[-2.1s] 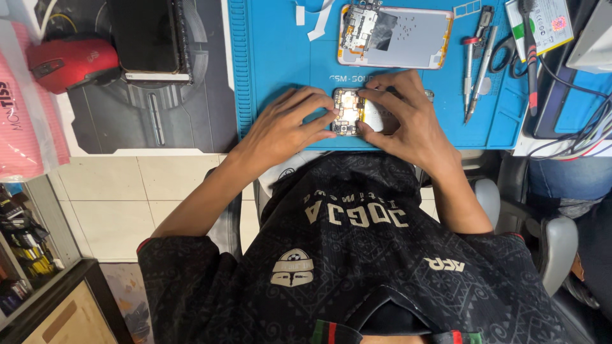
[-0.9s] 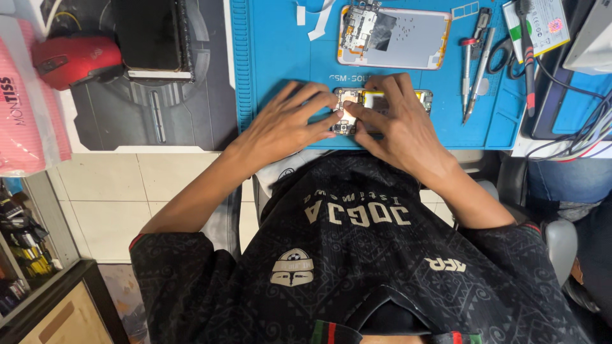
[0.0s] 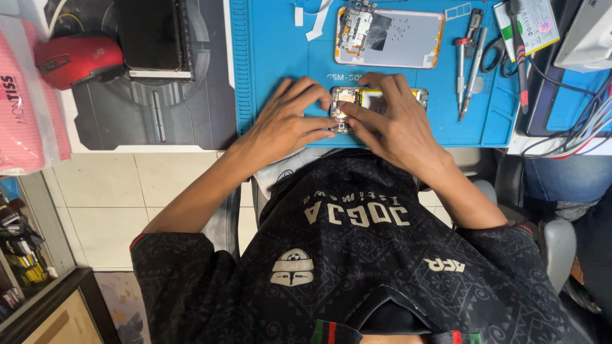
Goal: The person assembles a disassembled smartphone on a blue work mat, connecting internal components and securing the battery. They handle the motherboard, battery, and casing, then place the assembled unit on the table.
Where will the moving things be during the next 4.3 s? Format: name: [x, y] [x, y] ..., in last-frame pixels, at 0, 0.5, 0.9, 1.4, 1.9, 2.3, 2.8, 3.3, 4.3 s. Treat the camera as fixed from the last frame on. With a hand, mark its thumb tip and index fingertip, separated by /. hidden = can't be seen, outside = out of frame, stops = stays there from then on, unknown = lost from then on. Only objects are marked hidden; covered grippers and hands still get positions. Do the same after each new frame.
opened smartphone with yellow-edged battery: [379, 108] [379, 107] [378, 109] [390, 80] [394, 93] [391, 98] [393, 106] [392, 113] [379, 89]
left hand: [329, 140]/[334, 126] [326, 141]/[334, 123] [332, 137]/[341, 54] [373, 64]/[382, 36] [394, 74]/[389, 44] [397, 66]/[390, 49] [375, 56]/[381, 57] [371, 62]/[387, 39] [365, 59]/[364, 16]
right hand: [354, 123]/[345, 106] [361, 114]/[344, 95] [350, 89]/[345, 61] [425, 47]/[432, 44] [434, 63]/[444, 56] [417, 67]/[426, 62] [427, 68]/[432, 67] [419, 73]/[421, 62] [404, 51]/[419, 12]

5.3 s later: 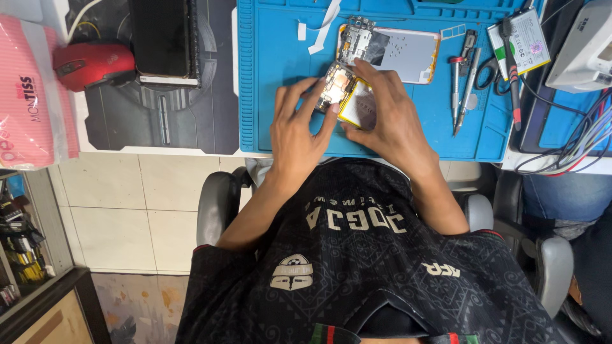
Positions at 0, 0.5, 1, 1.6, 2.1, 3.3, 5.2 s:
left hand: [336, 105]/[324, 80] [324, 115]/[321, 99] [319, 111]/[321, 101] [307, 118]/[313, 111] [309, 117]/[312, 106] [320, 121]/[317, 112] [290, 136]/[292, 126]
right hand: [347, 131]/[359, 61] [352, 139]/[348, 78] [356, 144]/[348, 86] [358, 146]/[345, 91] stops

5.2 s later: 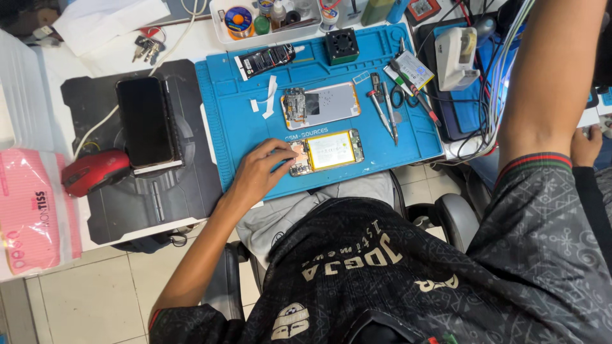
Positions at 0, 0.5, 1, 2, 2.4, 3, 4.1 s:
left hand: [293, 163]/[295, 155] [312, 131]/[314, 115] [330, 128]/[329, 121] [322, 132]/[319, 86] [324, 132]/[318, 83] [325, 132]/[320, 84] [324, 133]/[320, 87]

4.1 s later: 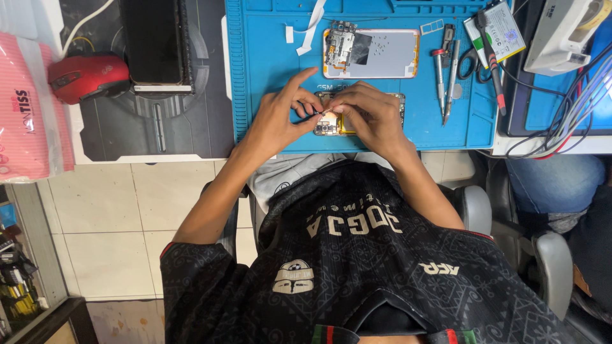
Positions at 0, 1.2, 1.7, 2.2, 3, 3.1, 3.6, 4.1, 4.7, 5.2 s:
thin metal pry blade: [330, 110] [344, 95] [330, 106] [331, 110] [332, 108] [331, 109] [338, 105] [345, 100] [339, 109] [336, 116]
left hand: [321, 118]/[316, 66] [318, 120]/[319, 80] [321, 120]/[320, 73] [323, 122]/[318, 71] [325, 122]/[320, 76] [325, 123]/[320, 75] [329, 124]/[323, 76] [324, 126]/[328, 87] [324, 124]/[329, 102] [328, 125]/[325, 114]
right hand: [337, 106]/[334, 101] [358, 93]/[356, 84] [342, 101]/[338, 97] [340, 105]/[334, 104] [343, 102]/[338, 99] [343, 102]/[337, 101] [345, 108]/[331, 106] [359, 91]/[361, 81] [346, 111]/[342, 102] [343, 117]/[339, 108]

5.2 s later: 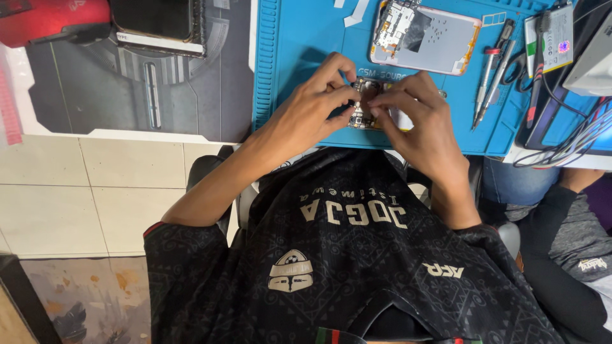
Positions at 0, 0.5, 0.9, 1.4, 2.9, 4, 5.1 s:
thin metal pry blade: [370, 108] [374, 117] [377, 123] [380, 132] [391, 145] [408, 127] hidden
left hand: [354, 114]/[353, 102] [353, 114]/[348, 102] [353, 116]/[352, 105] [352, 114]/[351, 104] [349, 119]/[353, 104] [355, 115]/[356, 105] [409, 103]/[406, 104]
right hand: [376, 110]/[376, 101] [363, 109]/[364, 100] [388, 125]/[387, 105] [396, 114]/[385, 120] [399, 118]/[386, 138] [425, 107]/[411, 117] [414, 112]/[418, 106]

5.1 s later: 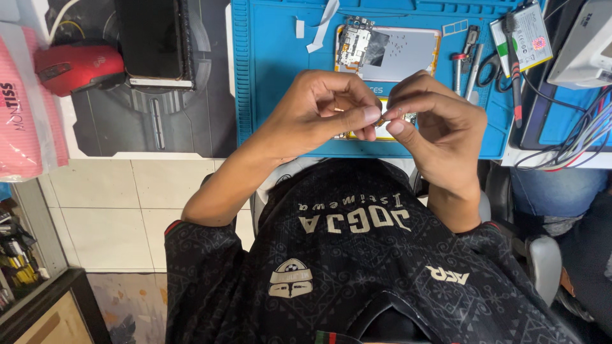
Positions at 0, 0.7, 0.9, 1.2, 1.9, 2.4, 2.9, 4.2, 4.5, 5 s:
thin metal pry blade: hidden [397, 135] [395, 132] [384, 118] [389, 114] [385, 112] [393, 114] [398, 117] [389, 118] [398, 120]
small black camera module: [380, 120] [388, 108] [387, 105] [373, 102] [371, 110] [371, 110] [374, 114] [381, 118] stops
left hand: [373, 116]/[375, 117] [376, 121]/[391, 101] [379, 114]/[387, 101] [362, 108]/[375, 96] [364, 113]/[372, 99] [365, 112]/[370, 99] [369, 118]/[373, 108] [374, 124]/[380, 110] [372, 122]/[378, 107] [375, 125]/[382, 112]
right hand: [384, 123]/[389, 118] [400, 114]/[397, 110] [396, 110]/[394, 108] [402, 105]/[404, 102] [419, 131]/[440, 118] [407, 122]/[429, 117] [432, 109]/[440, 105] [434, 107]/[438, 105] [422, 113]/[431, 117] [434, 110]/[439, 106]

